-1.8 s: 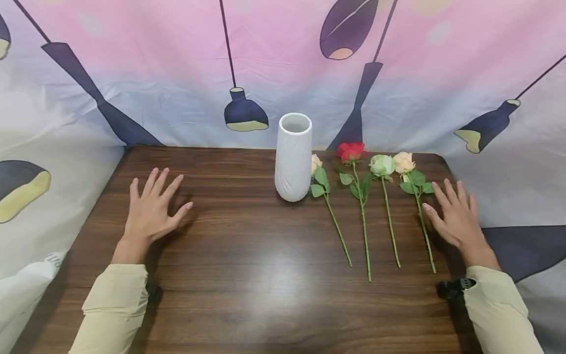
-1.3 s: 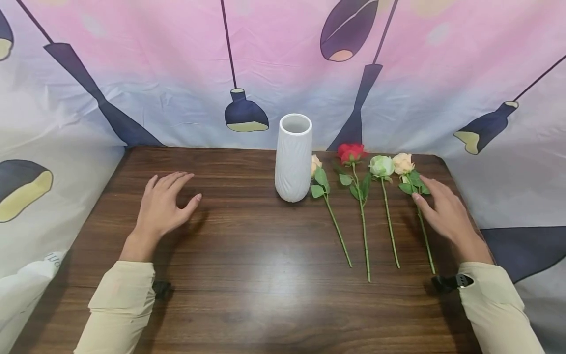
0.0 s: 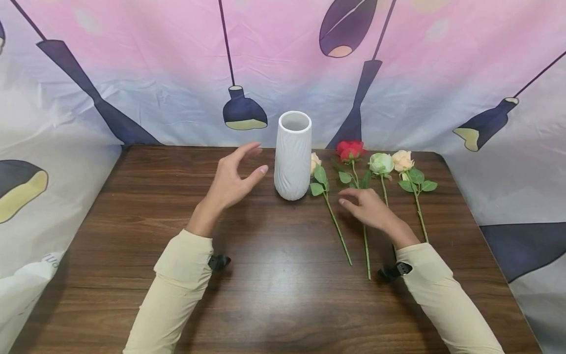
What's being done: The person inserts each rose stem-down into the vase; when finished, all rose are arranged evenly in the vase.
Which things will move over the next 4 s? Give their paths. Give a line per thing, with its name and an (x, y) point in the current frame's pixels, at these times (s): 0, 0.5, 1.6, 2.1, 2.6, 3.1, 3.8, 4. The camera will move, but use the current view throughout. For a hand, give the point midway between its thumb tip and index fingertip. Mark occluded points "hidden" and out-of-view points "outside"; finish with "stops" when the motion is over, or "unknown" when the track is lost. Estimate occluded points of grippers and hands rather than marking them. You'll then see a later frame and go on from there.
peach rose: (324, 192) (324, 192) (324, 193) (328, 191) (334, 179) (342, 142) (351, 98) (352, 87)
left hand: (256, 155) (274, 140) (293, 124) stops
right hand: (333, 196) (326, 201) (318, 200) (319, 198) (322, 177) (330, 151) (334, 99) (334, 88)

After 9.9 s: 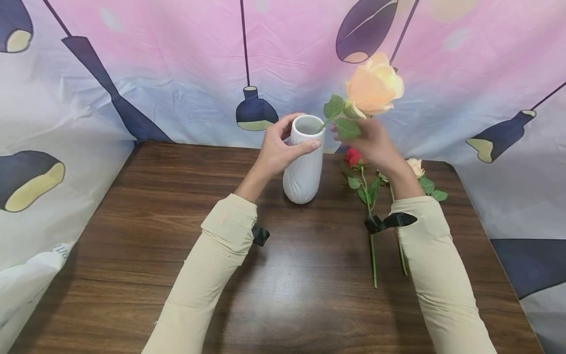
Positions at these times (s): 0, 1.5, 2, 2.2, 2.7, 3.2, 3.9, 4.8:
red rose: (368, 203) (367, 206) (365, 207) (366, 204) (367, 193) (368, 183) (370, 169) (379, 151)
right hand: (330, 129) (358, 186) (355, 189) (356, 186) (356, 173) (360, 163) (363, 150) (375, 132)

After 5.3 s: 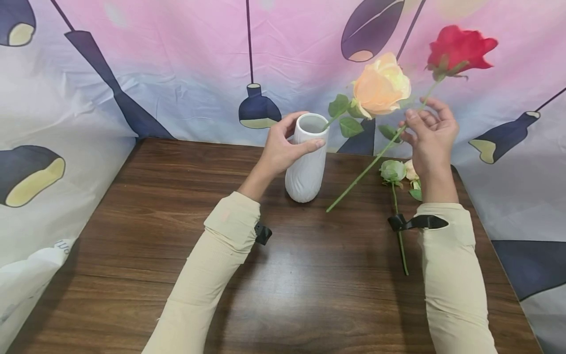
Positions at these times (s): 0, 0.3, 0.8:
red rose: (402, 129) (416, 113) (433, 90)
right hand: (408, 103) (426, 85) (449, 61)

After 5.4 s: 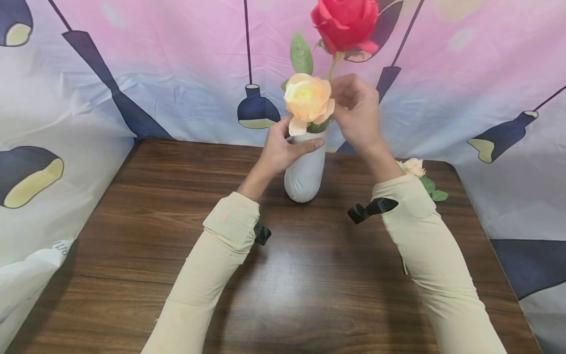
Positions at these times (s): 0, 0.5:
red rose: (330, 79) (316, 83)
right hand: (317, 93) (308, 105)

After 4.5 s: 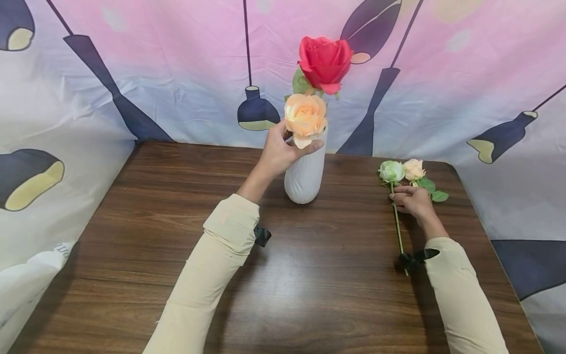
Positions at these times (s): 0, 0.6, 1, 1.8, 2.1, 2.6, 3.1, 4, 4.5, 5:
pale green rose: (395, 209) (393, 207) (391, 204) (388, 195) (388, 188) (391, 178) (392, 166) (402, 134) (416, 116) (438, 87)
right hand: (386, 192) (386, 189) (385, 185) (381, 178) (383, 172) (387, 163) (391, 152) (407, 118) (424, 98) (452, 67)

